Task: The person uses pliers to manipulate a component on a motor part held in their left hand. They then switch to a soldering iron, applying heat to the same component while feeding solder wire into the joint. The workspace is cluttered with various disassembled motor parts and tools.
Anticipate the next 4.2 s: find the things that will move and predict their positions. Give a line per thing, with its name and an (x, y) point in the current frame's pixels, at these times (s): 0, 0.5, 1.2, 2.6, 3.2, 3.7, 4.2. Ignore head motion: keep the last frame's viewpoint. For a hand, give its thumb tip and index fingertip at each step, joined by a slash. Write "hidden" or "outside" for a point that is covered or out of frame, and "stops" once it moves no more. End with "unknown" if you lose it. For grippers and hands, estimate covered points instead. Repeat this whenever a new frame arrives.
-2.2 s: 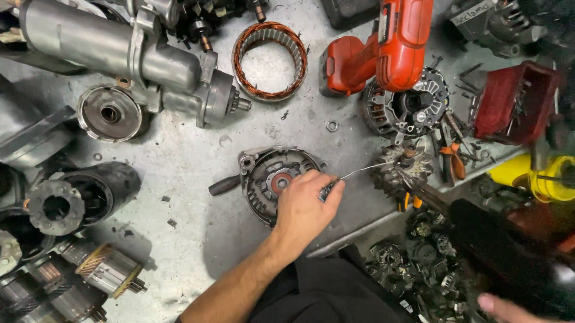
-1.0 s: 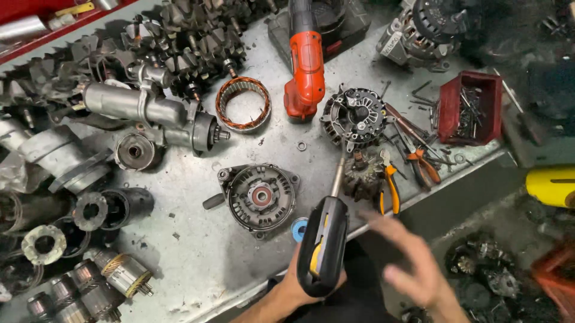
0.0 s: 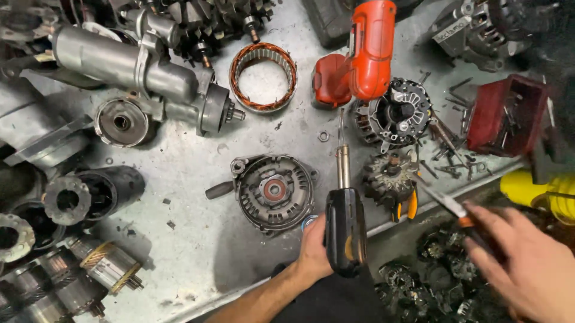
black soldering gun: (345, 220) (351, 221) (351, 219) (352, 217) (353, 218) (364, 241) (413, 278)
needle-nose pliers with orange and black handles: (462, 216) (420, 202) (415, 201) (415, 196) (412, 198) (459, 180) (451, 155)
left hand: (355, 241)/(347, 217) (360, 246)/(348, 211) (357, 243)/(347, 209) (356, 241)/(346, 205) (358, 242)/(348, 208) (364, 262)/(358, 234) (405, 308)/(402, 259)
right hand: (469, 244)/(474, 203) (433, 241)/(437, 201) (424, 239)/(432, 200) (430, 237)/(434, 197) (438, 242)/(430, 199) (454, 196)/(473, 173) (428, 210)/(445, 169)

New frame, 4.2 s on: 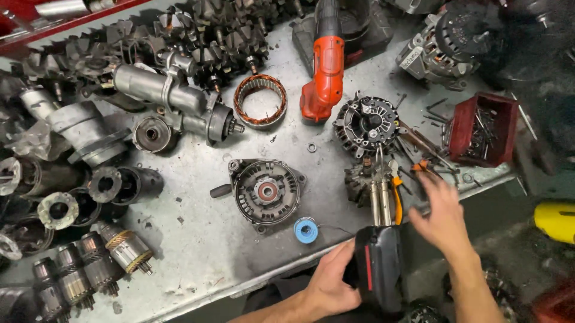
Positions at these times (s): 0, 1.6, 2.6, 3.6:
black soldering gun: (380, 255) hidden (473, 227) (484, 222)
blue spool of solder wire: (305, 231) (337, 223) hidden hidden
left hand: (377, 285)/(368, 237) (340, 200)/(341, 209) (332, 179)/(329, 174) (332, 184)/(330, 177)

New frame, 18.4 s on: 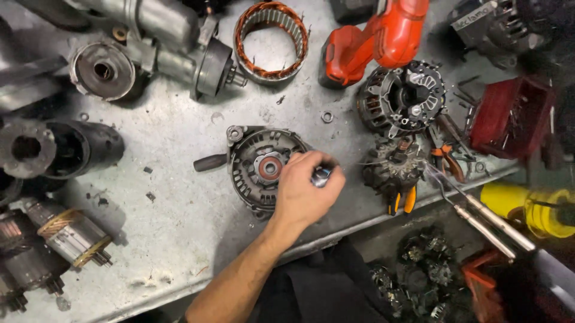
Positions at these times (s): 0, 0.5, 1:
blue spool of solder wire: (321, 176) (315, 201) (319, 197)
left hand: (338, 171)/(332, 167) (318, 176)/(323, 174) (318, 169)/(327, 169)

